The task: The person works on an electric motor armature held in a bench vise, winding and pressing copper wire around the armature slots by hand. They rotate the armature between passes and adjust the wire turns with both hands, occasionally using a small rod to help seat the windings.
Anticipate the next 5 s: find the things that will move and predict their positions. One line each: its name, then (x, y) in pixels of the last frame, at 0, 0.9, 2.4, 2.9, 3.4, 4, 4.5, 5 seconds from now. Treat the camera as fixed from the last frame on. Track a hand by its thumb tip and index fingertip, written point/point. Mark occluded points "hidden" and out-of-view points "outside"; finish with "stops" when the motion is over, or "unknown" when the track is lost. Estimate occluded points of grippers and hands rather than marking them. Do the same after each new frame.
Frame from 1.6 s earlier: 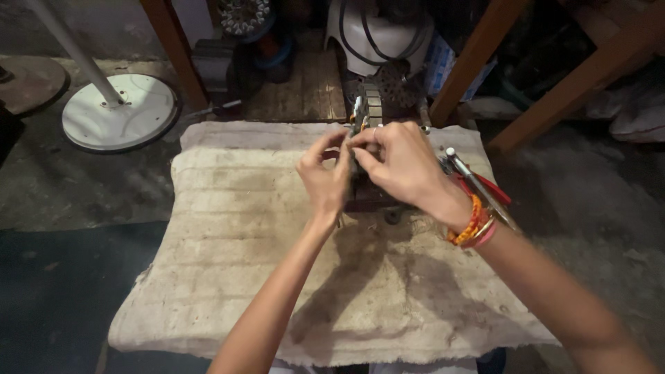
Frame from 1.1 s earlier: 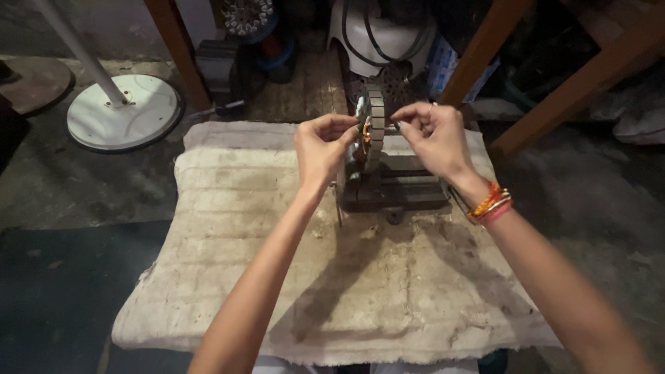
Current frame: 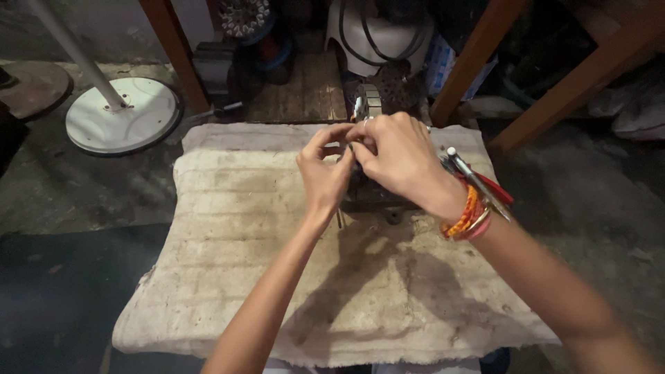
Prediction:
thin copper wire: (349, 142) (386, 126) (372, 113) (385, 130) (384, 141) (385, 141) (385, 132) (374, 116)
left hand: (352, 142)/(353, 125) (352, 127)/(354, 115) (352, 125)/(350, 119) (351, 127)/(357, 115) (369, 161)/(357, 126) (380, 141)/(362, 121) (363, 143)/(359, 124) (355, 129)/(354, 114)
right hand: (357, 144)/(349, 134) (392, 130)/(387, 123) (386, 116)/(375, 109) (409, 138)/(394, 129) (408, 148)/(384, 137) (406, 159)/(385, 140) (399, 149)/(386, 130) (384, 117)/(380, 109)

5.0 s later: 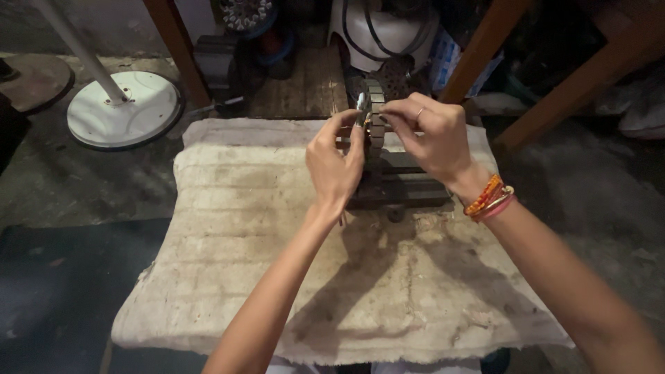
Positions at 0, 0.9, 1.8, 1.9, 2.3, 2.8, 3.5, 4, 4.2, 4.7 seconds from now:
thin copper wire: (376, 112) (386, 147) (393, 107) (394, 118) (389, 148) (361, 143) (383, 122) (385, 116) (385, 117) (382, 130)
left hand: (357, 125)/(356, 110) (356, 151)/(362, 126) (359, 123)/(356, 114) (356, 123)/(356, 113) (357, 143)/(357, 123) (363, 146)/(361, 115) (365, 147)/(362, 143) (364, 134)/(361, 132) (366, 132)/(363, 129) (358, 135)/(355, 135)
right hand: (387, 113)/(383, 105) (398, 154)/(389, 140) (409, 110)/(396, 105) (408, 122)/(396, 115) (403, 154)/(393, 146) (370, 150)/(367, 139) (396, 126)/(387, 121) (398, 119)/(390, 112) (399, 119)/(390, 111) (395, 133)/(386, 124)

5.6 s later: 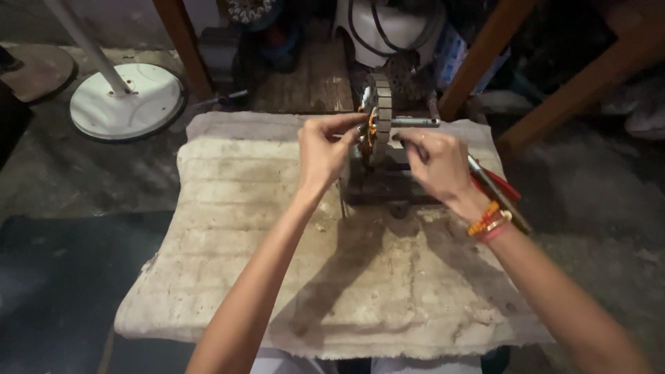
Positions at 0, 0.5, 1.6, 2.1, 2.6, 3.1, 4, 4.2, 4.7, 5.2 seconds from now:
thin copper wire: (396, 137) (379, 135) (396, 130) (387, 138) (359, 137) (395, 111) (379, 140) (358, 142) (387, 97) (393, 116)
left hand: (358, 126)/(361, 110) (378, 146)/(366, 115) (360, 123)/(368, 110) (377, 148)/(366, 109) (362, 133)/(360, 110) (359, 115)/(359, 110) (375, 143)/(367, 112) (365, 137)/(362, 115) (360, 117)/(358, 110) (361, 118)/(361, 109)
right hand: (410, 142)/(399, 132) (385, 137)/(380, 128) (415, 135)/(402, 128) (410, 148)/(391, 137) (379, 151)/(359, 134) (410, 114)/(395, 113) (399, 154)/(378, 138) (382, 156)/(358, 143) (401, 100)/(387, 93) (402, 120)/(393, 111)

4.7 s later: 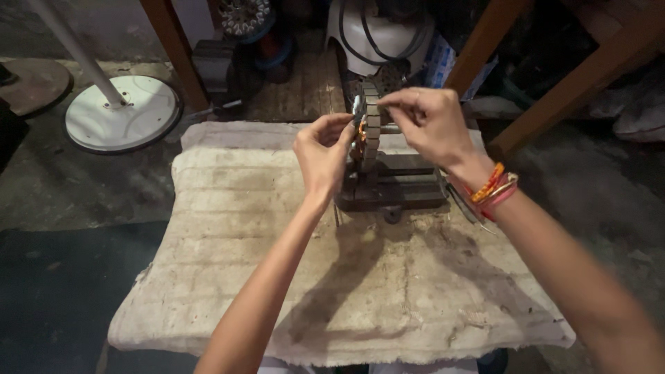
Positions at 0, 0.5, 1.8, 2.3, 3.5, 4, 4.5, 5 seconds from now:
thin copper wire: (378, 105) (385, 123) (389, 100) (384, 118) (386, 119) (386, 116) stops
left hand: (353, 124)/(351, 117) (353, 125)/(354, 116) (369, 174)/(354, 122) (373, 173)/(357, 123) (372, 173)/(361, 127) (371, 173)/(360, 126) (374, 172)/(352, 126) (344, 140)/(360, 120)
right hand: (391, 108)/(378, 101) (394, 127)/(385, 118) (395, 97)/(399, 129) (389, 123)/(378, 121) (389, 126)/(378, 124) (390, 121)/(380, 126) (391, 126)/(380, 127) (400, 119)/(387, 126)

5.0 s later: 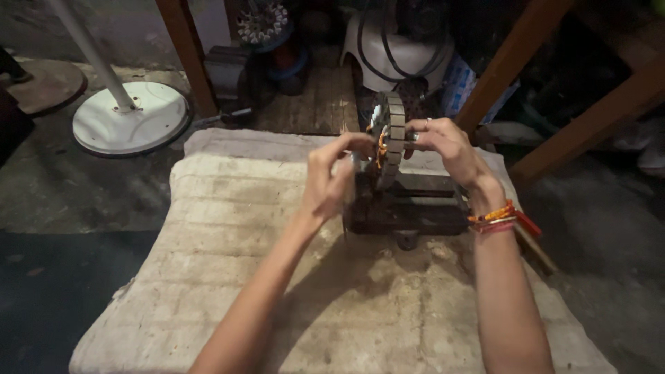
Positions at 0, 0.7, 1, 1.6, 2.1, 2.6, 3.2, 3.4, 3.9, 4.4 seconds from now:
thin copper wire: (407, 134) (387, 140) (393, 137) (389, 139) (391, 139) (388, 138) (387, 137) (388, 138) (390, 136) (406, 163)
left hand: (357, 155)/(375, 136) (378, 138)/(376, 141) (390, 135)/(372, 141) (386, 138)/(375, 142) (390, 138)/(376, 142) (380, 141)/(373, 141) (376, 144)/(380, 135) (374, 145)/(379, 134) (378, 145)/(378, 136) (360, 125)/(391, 88)
right hand: (418, 137)/(402, 144) (414, 140)/(399, 146) (416, 139)/(400, 143) (415, 139)/(398, 141) (414, 138)/(401, 145) (415, 139)/(398, 144) (414, 139)/(396, 140) (415, 142)/(396, 139) (415, 146)/(398, 138) (409, 167)/(398, 129)

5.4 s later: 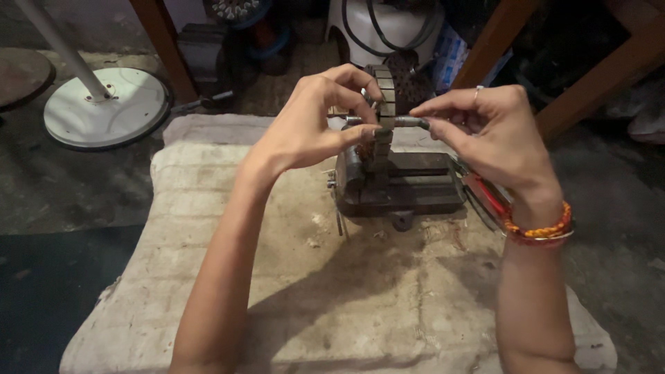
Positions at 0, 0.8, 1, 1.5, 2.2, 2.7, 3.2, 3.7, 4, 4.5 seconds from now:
thin copper wire: (412, 115) (404, 117) (410, 135) (411, 154) (407, 106) (396, 103) (399, 97) (404, 102) (404, 111) (415, 152)
left hand: (370, 135)/(372, 129) (369, 116)/(364, 120) (355, 112)/(351, 85) (394, 153)/(397, 144) (367, 133)/(364, 127) (365, 121)/(365, 120) (354, 126)/(356, 125) (351, 122)/(353, 119) (357, 123)/(358, 119) (368, 156)/(378, 111)
right hand: (428, 122)/(416, 109) (421, 118)/(403, 110) (432, 138)/(411, 132) (429, 160)/(413, 149) (427, 109)/(417, 98) (407, 109)/(397, 95) (410, 101)/(400, 90) (422, 104)/(407, 96) (422, 114)/(406, 104) (432, 158)/(418, 152)

